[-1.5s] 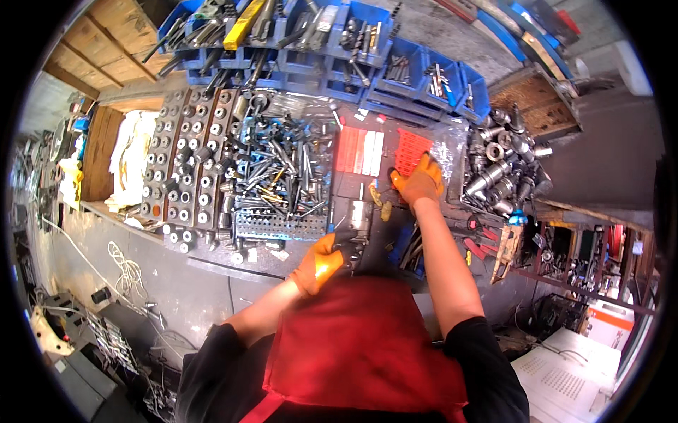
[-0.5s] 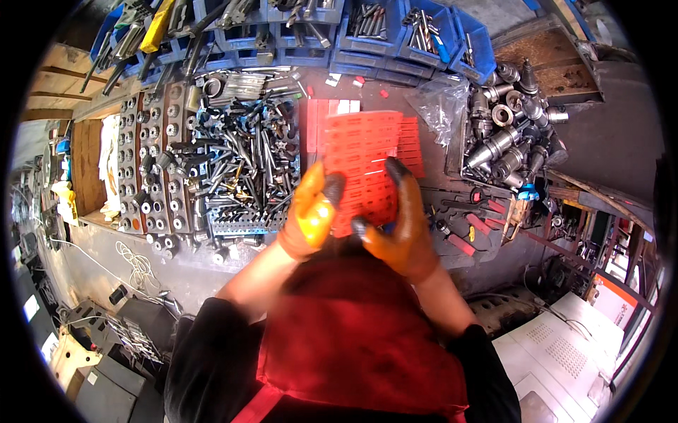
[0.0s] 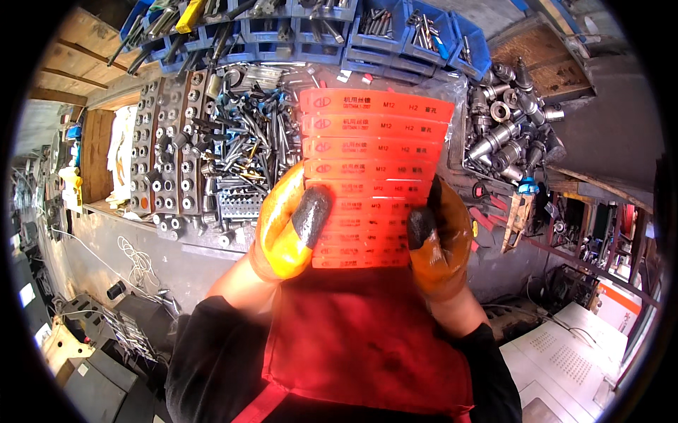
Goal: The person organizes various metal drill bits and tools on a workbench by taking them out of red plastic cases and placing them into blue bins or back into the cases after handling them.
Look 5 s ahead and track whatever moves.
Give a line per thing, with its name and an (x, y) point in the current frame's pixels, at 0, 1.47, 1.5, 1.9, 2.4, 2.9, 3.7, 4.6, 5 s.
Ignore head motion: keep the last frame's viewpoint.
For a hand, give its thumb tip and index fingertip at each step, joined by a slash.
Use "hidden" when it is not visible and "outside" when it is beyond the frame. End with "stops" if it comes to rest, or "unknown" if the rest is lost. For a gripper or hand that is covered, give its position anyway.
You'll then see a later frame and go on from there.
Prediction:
red strip of tap cases with printed labels: (371, 174) (397, 171) (398, 171) (404, 180) (406, 180) (414, 124) (424, 127) stops
left hand: (329, 196)/(343, 153) (387, 158)/(407, 153) (387, 159)/(408, 152) (392, 263)/(385, 169) (380, 208)/(376, 147) (400, 173)/(402, 146) (368, 178)/(376, 165) (376, 171)/(382, 171) (378, 173)/(383, 172)
right hand: (416, 212)/(415, 173) (413, 231)/(416, 205) (415, 231)/(418, 206) (415, 246)/(415, 225) (400, 234)/(411, 209) (419, 138)/(427, 129) unknown

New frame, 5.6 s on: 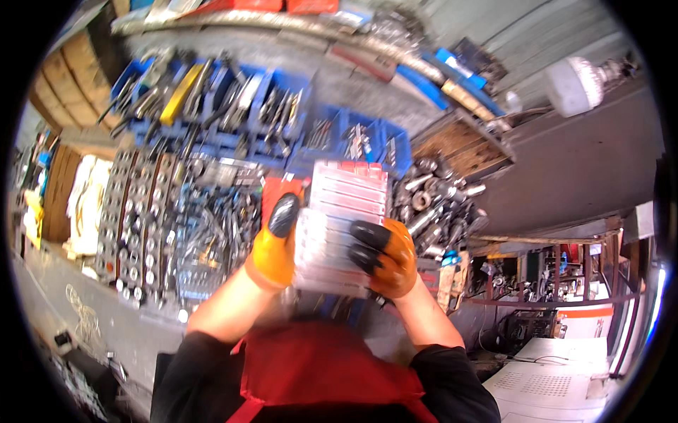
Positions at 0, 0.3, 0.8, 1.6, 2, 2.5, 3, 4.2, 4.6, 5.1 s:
clear strip of tap cases: (344, 220) (321, 250) (362, 256) (360, 232) (351, 212) hidden hidden hidden hidden hidden
red strip of tap cases with clear end cases: (456, 74) (420, 124) (311, 266) (302, 256) (255, 229) (280, 237) (323, 238) (327, 273) (320, 271) (307, 262)
red strip of tap cases: hidden hidden (320, 324) (317, 301) (276, 275) (292, 286) (311, 297) (308, 319) (309, 334) (305, 338)
small clear plastic box with white label: hidden hidden (338, 288) (326, 282) (322, 280) (322, 280) hidden hidden hidden hidden
left hand: (282, 199)/(335, 195) (283, 251)/(314, 224) (292, 290)/(321, 254) (295, 285)/(306, 260) (256, 270)/(264, 236) (264, 260)/(267, 243) (291, 289)/(291, 250) (275, 312)/(268, 278) (299, 313)/(274, 265) (281, 315)/(254, 265)
right hand: (358, 255)/(353, 241) (348, 309)/(336, 278) (340, 345)/(373, 289) (366, 283)/(360, 262) (362, 239)/(353, 235) (318, 263)/(323, 241) (346, 264)/(344, 246) (348, 313)/(360, 305) (326, 318)/(335, 304) (331, 304)/(336, 287)

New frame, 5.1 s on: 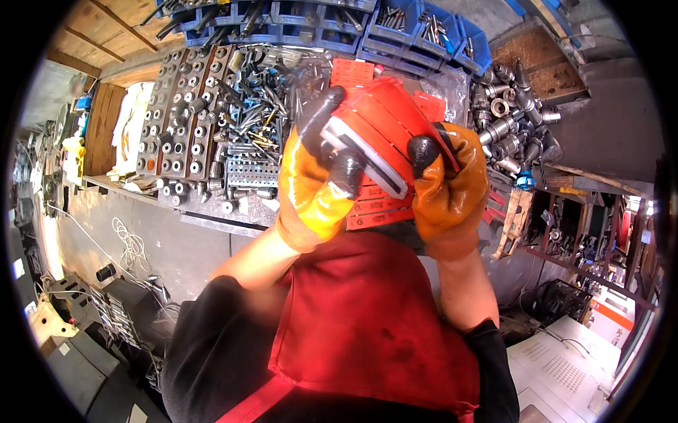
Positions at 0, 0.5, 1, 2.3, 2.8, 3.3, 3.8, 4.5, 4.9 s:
red strip of tap cases with clear end cases: (383, 135) (342, 149) (358, 107) (377, 134) stops
red strip of tap cases: (378, 207) (359, 209) (379, 167) hidden (381, 110) stops
dark metal threading tap: (373, 169) (347, 174) (366, 137) (496, 195) (501, 325) (504, 388) (509, 389) (528, 347) (483, 376)
left hand: (356, 157)/(328, 94) (319, 154)/(310, 104) (322, 121)/(326, 106) (452, 203)/(471, 177) (459, 335)/(476, 319) (488, 405)/(494, 384) (483, 398)/(499, 387) (459, 388)/(480, 376) (462, 390)/(482, 367)
right hand: (422, 155)/(430, 133) (391, 172)/(409, 136) (423, 118)/(446, 79) (533, 196)/(521, 139) (506, 332)/(521, 313) (531, 378)/(539, 366) (535, 382)/(540, 372) (515, 359)/(510, 351) (500, 379)/(494, 357)

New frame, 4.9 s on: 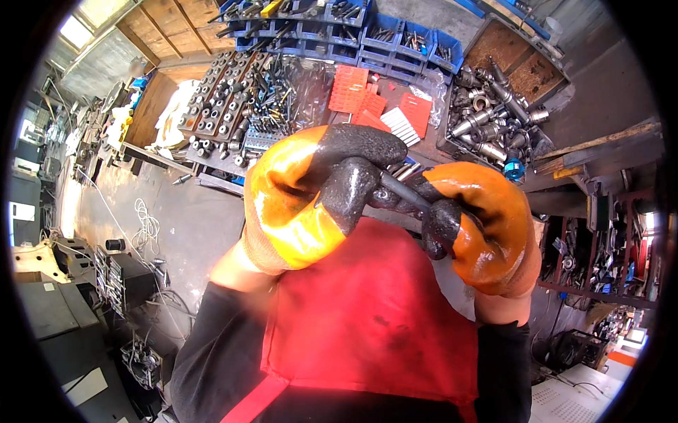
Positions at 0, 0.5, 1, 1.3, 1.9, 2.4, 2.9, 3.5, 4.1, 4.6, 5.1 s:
red strip of tap cases with clear end cases: (370, 121) (370, 121) (370, 121) (370, 121) (370, 121) (374, 135) (383, 115) (385, 130) (396, 108) (365, 105) (369, 111)
red strip of tap cases: (372, 104) (372, 104) (372, 104) (372, 104) (372, 104) (372, 104) (374, 93) (372, 113) (355, 113) (375, 116) (378, 116)
dark metal threading tap: (404, 191) (379, 187) (367, 189) (369, 188) (416, 213) (405, 198) (416, 196) (419, 151) hidden hidden hidden
left hand: (360, 174)/(383, 150) (327, 178)/(353, 153) (320, 183)/(348, 160) (321, 181)/(348, 159) (349, 174)/(351, 165) (352, 144)/(373, 125) (369, 105)/(377, 102) (365, 120)/(373, 119) (349, 105)/(358, 105) (358, 100)/(362, 89) (366, 112)/(381, 102)
right hand: (442, 220)/(425, 192) (421, 193)/(404, 172) (415, 185)/(392, 170) (418, 179)/(392, 165) (414, 217)/(417, 207) (403, 206)/(409, 201) (414, 207)/(420, 196) (419, 159)/(421, 148) (387, 121)/(412, 106) (383, 118)/(396, 100) (391, 122)/(396, 109)

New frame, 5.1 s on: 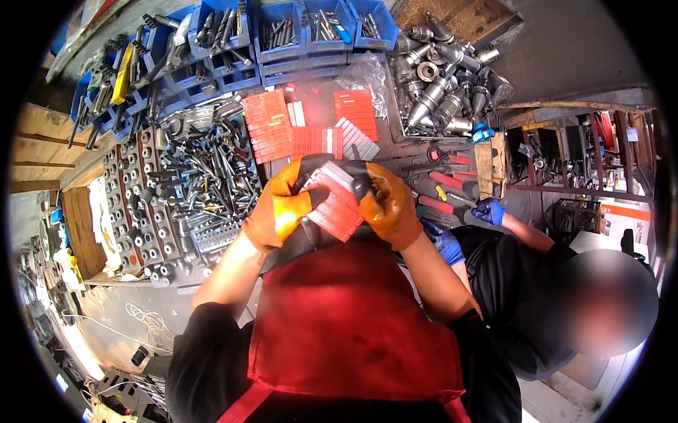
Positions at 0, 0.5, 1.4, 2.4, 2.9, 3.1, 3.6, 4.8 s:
red strip of tap cases with clear end cases: (334, 203) (345, 213) (346, 241) (387, 275) (396, 301) (359, 241) outside hidden
left hand: (327, 196)/(334, 163) (335, 200)/(340, 179) (335, 220)/(345, 211) (366, 285)/(366, 277) (375, 306)/(378, 296) (343, 248)/(349, 240) outside (270, 112)/(270, 97)
right hand: (360, 191)/(357, 166) (371, 213)/(373, 198) (351, 254)/(353, 219) (382, 267)/(375, 259) (400, 284)/(393, 288) (398, 267)/(393, 255) (402, 262)/(399, 255) (391, 257)/(385, 250)

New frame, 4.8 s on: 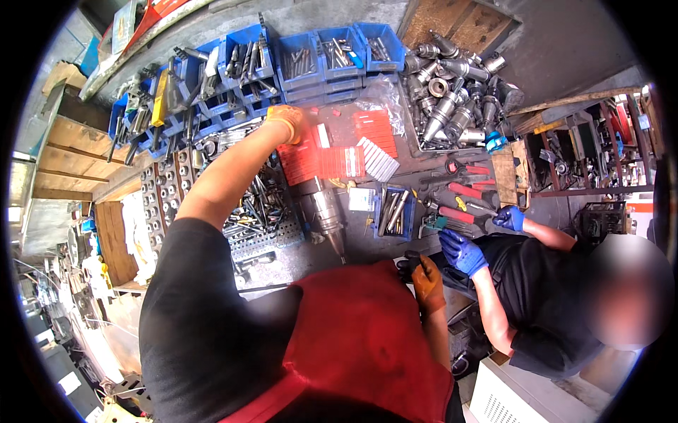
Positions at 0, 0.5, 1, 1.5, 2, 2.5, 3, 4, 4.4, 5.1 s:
clear strip of tap cases: (378, 159) (378, 159) (378, 159) (378, 159) (378, 159) (378, 159) (378, 159) (385, 153) (410, 222) (356, 146)
red strip of tap cases: (340, 162) hidden hidden hidden hidden hidden hidden (351, 152) (346, 157) (311, 133)
long red strip of tap cases: (299, 157) (353, 156) (396, 241) (394, 204) (389, 205) (369, 204) (345, 144) (294, 122) stops
left hand: (295, 134)/(294, 121) (321, 145)/(336, 127) (330, 211)/(364, 190) (323, 173)/(349, 155) (333, 196)/(354, 192) (347, 209)/(348, 191) (344, 155)/(350, 150) (369, 160)/(367, 146) (363, 214)/(376, 218) (327, 148)/(309, 126)
right hand: (412, 264)/(407, 258) (420, 248)/(419, 221) (444, 258)/(452, 223) (430, 252)/(443, 212) (412, 240)/(415, 214) (387, 245)/(383, 233) (406, 247)/(400, 229) (408, 255)/(405, 236) (437, 261)/(432, 232) (415, 193)/(412, 184)

